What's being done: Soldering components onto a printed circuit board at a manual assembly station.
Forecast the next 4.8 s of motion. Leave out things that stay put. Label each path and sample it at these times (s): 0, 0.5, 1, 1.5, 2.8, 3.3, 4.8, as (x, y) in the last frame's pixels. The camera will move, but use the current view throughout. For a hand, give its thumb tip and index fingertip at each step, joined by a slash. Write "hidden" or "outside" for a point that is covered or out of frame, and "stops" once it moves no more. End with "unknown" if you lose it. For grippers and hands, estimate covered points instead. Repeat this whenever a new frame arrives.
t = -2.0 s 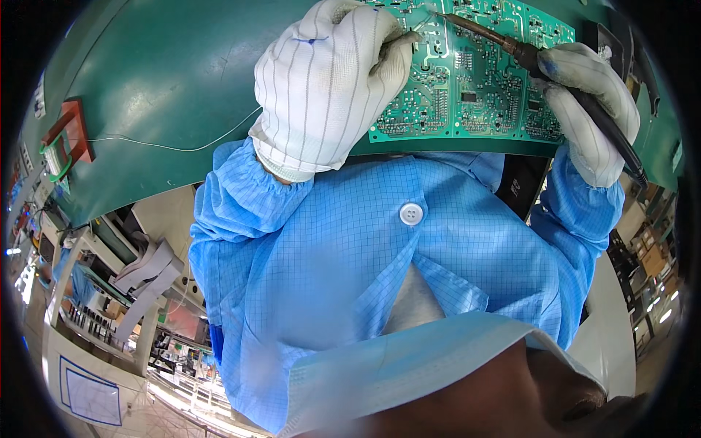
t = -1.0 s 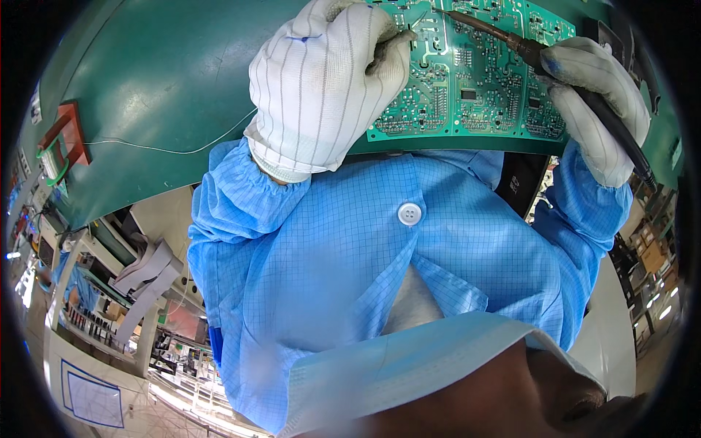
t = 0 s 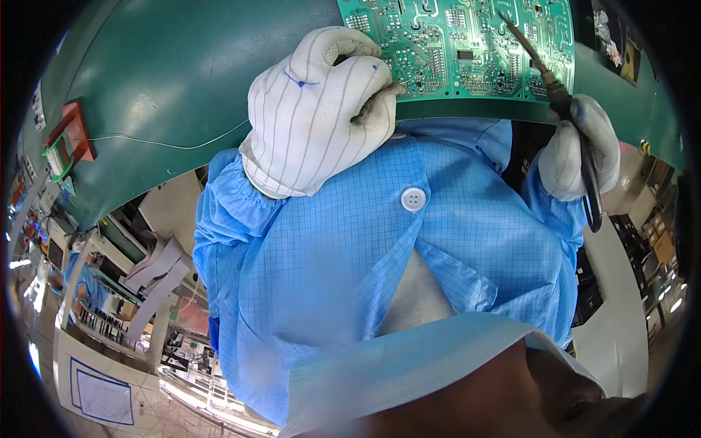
black-handled soldering iron: (563, 105) (546, 118) (543, 117) (535, 125) (477, 139) (470, 139) (453, 125)
thin solder wire: (192, 147) (199, 160) (196, 174) (195, 177) (203, 166) (199, 167) (185, 167)
left hand: (378, 88)/(377, 82) (362, 112)/(361, 106) (346, 118)/(343, 115) (342, 117)/(341, 117) (366, 95)/(355, 92) (358, 96)/(347, 95) (331, 75)/(336, 62)
right hand: (566, 119)/(585, 104) (545, 141)/(558, 120) (549, 139)/(556, 119) (540, 153)/(549, 130) (479, 148)/(490, 133) (477, 148)/(486, 133) (450, 138)/(466, 120)

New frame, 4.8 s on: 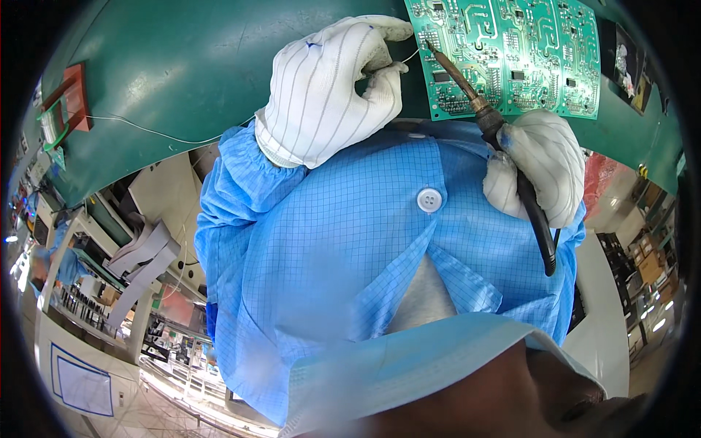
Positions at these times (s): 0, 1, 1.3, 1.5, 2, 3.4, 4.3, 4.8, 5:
black-handled soldering iron: (499, 136) (500, 133) (599, 120) (645, 147) (616, 99) (612, 96) (608, 89) stops
thin solder wire: (197, 142) (200, 142) (196, 143) (196, 142) (196, 138) (169, 118) (152, 134) stops
green and white circuit board panel: (515, 57) (516, 58) (515, 55) (515, 55) (515, 55) (501, 42) (480, 29) stops
left hand: (376, 65)/(387, 52) (377, 64)/(391, 46) (370, 58)/(377, 50) (376, 61)/(379, 45) (382, 46)/(380, 33) (377, 8)/outside (319, 0)/outside outside outside
right hand: (492, 148)/(516, 133) (501, 139)/(520, 125) (605, 137)/(613, 126) (638, 148)/(644, 143) (621, 116)/(626, 108) (598, 101)/(615, 99) (586, 89)/(604, 87) stops

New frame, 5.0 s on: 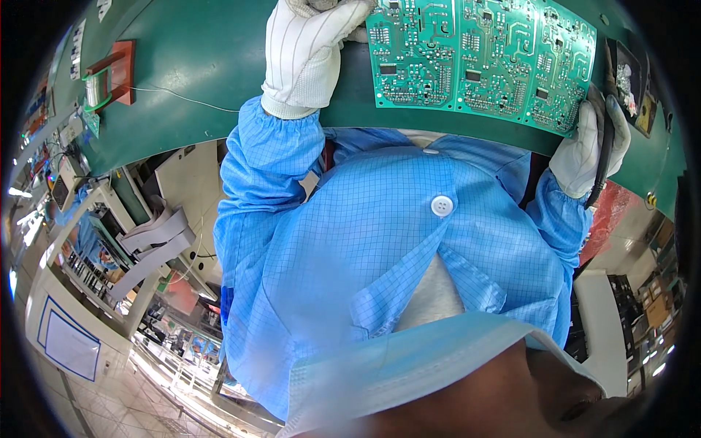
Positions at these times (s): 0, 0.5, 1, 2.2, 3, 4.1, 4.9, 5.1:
black-handled soldering iron: (609, 107) (608, 103) (610, 107) (609, 106) (613, 110) (617, 102) (614, 120) (585, 122)
thin solder wire: (208, 105) (207, 108) (208, 105) (213, 105) (203, 118) (214, 93) (198, 118) (219, 128)
green and white circuit board panel: (486, 51) (483, 52) (486, 54) (483, 53) (493, 49) (480, 62) (489, 64) (503, 64)
left hand: (356, 6)/outside (339, 13)/(354, 0) (349, 6)/(351, 0) (351, 11)/(349, 2) (349, 28)/(322, 9) (341, 7)/outside (317, 37)/(335, 8) (392, 71)/(405, 40)
right hand: (587, 106)/(609, 102) (585, 103)/(600, 94) (586, 103)/(593, 90) (581, 101)/(593, 93) (604, 111)/(616, 90) (609, 115)/(620, 97) (592, 96)/(607, 87) (568, 103)/(596, 97)

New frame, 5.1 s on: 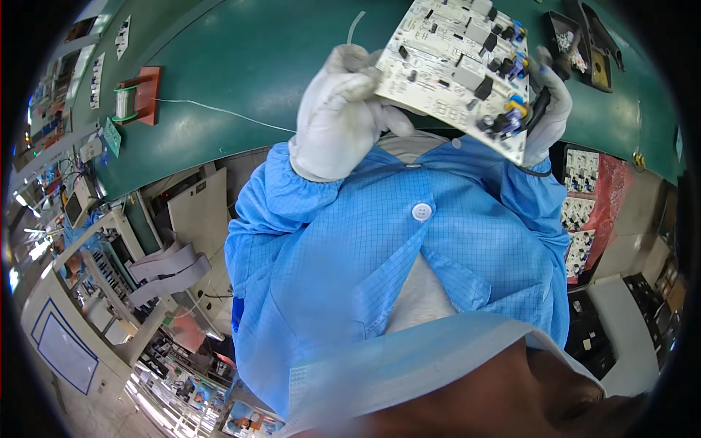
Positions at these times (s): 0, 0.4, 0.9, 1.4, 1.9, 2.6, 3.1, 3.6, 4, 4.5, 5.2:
black-handled soldering iron: (543, 96) (538, 37) (512, 31) (511, 28) (536, 66) (626, 83) (605, 52) stops
thin solder wire: (241, 116) (259, 108) (286, 91) (269, 97) (227, 98) (218, 77) (237, 31) hidden hidden hidden hidden
green and white circuit board panel: (460, 66) (517, 68) (499, 75) (513, 72) (407, 86) outside outside outside stops
green and white circuit board panel: (577, 214) (577, 214) (577, 214) (577, 214) (577, 214) (577, 214) (577, 214) (577, 214) (572, 200) (579, 216) (623, 257)
left hand: (362, 69)/(372, 52) (363, 29)/(368, 33) (384, 46)/(386, 41) (390, 53)/(384, 51) (282, 92)/(288, 68) (176, 13)/(168, 15) outside (183, 24)/(211, 15) (277, 76)/(280, 82) (280, 71)/(284, 75) (308, 77)/(323, 76)
right hand: (523, 84)/(545, 70) (523, 76)/(535, 64) (500, 74)/(506, 55) (502, 72)/(511, 55) (523, 68)/(528, 50) (631, 90)/(631, 86) (592, 71)/(587, 58) (581, 193)/(582, 199) (584, 190)/(584, 201) (597, 202)/(594, 198) (618, 206)/(628, 185)

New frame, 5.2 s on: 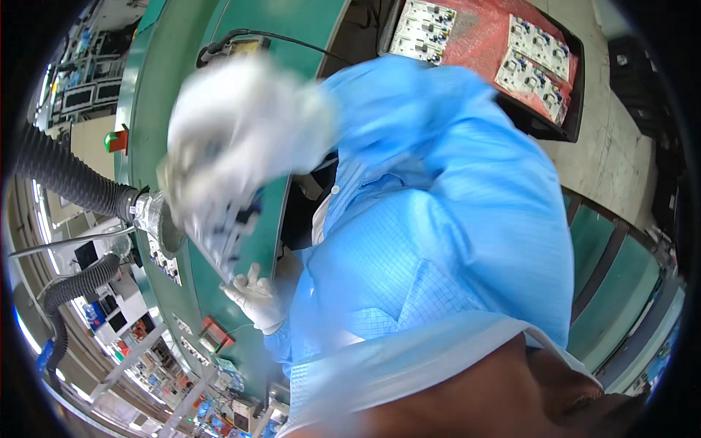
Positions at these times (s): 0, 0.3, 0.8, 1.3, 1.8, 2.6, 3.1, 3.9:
thin solder wire: hidden (234, 329) (238, 332) (243, 336) (248, 341) stops
green and white circuit board panel: (219, 224) (236, 265) (249, 244) (234, 229) stops
green and white circuit board panel: (423, 32) (423, 32) (423, 32) (423, 32) (426, 37) outside (277, 5) (278, 10)
left hand: (237, 283)/(243, 273) (232, 299)/(231, 286) (242, 286)/(233, 279) (233, 274)/(232, 280) (229, 298)/(235, 298) (225, 291)/(232, 292) (225, 290)/(236, 290) (225, 291)/(230, 294)
right hand: (213, 199)/(211, 158) (264, 267)/(256, 235) (293, 245)/(261, 229) (411, 8)/(417, 3) (418, 13)/(433, 2) unknown

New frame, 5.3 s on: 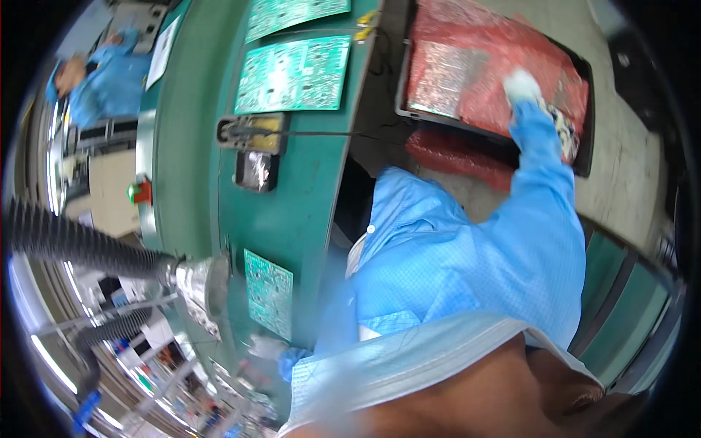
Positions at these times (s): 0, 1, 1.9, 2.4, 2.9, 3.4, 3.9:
green and white circuit board panel: (559, 131) (585, 45) outside outside outside stops
pink bubble wrap sheet: (487, 77) (487, 77) (487, 77) (487, 77) (497, 97) (499, 97) (468, 90)
left hand: (262, 335)/(259, 341) (255, 332)/(259, 337) (257, 333)/(262, 340) (253, 334)/(252, 342) (251, 334)/(249, 340) (251, 334)/(249, 338) (247, 333)/(244, 336)
right hand: (504, 71)/(511, 71) (612, 31)/(606, 22) outside (496, 33)/(511, 27) (506, 102)/(514, 100) (526, 104)/(536, 103) (467, 54)/(472, 53)

